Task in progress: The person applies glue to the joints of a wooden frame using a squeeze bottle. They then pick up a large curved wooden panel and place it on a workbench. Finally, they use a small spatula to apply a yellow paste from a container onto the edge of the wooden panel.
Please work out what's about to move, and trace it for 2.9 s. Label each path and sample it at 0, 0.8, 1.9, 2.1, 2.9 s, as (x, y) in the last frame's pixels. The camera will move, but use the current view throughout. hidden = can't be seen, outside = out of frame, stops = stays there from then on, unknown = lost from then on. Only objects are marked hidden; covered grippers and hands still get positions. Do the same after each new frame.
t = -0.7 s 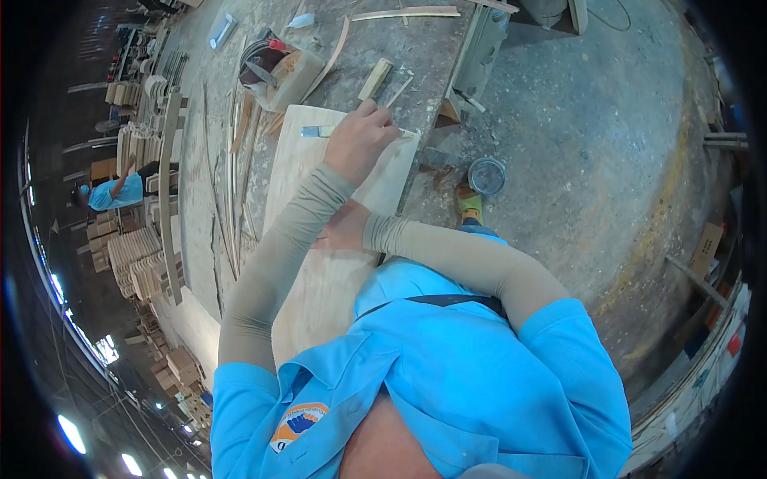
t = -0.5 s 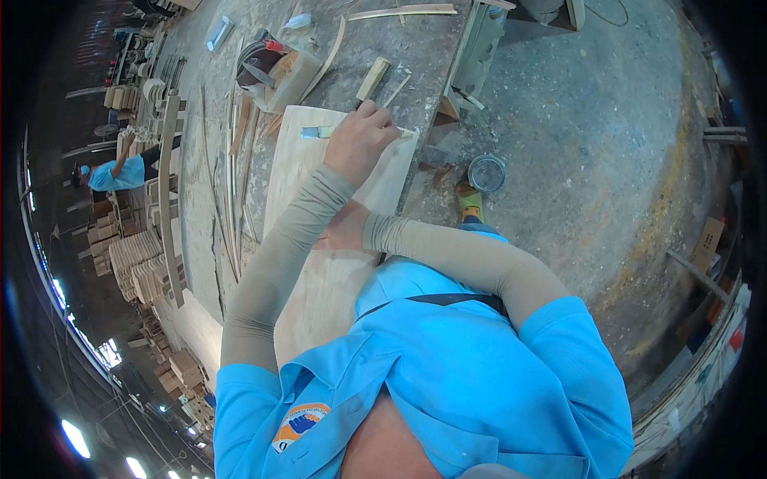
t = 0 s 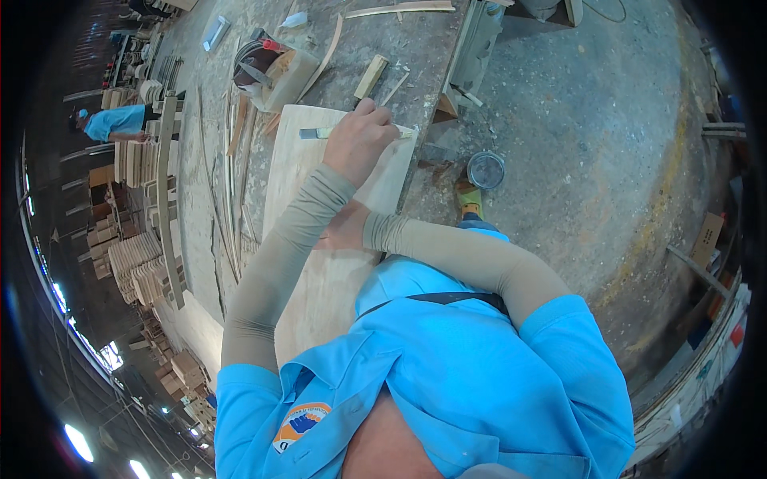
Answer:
small metal spatula: (354, 133) (368, 133) (352, 154) (352, 153) (355, 147)

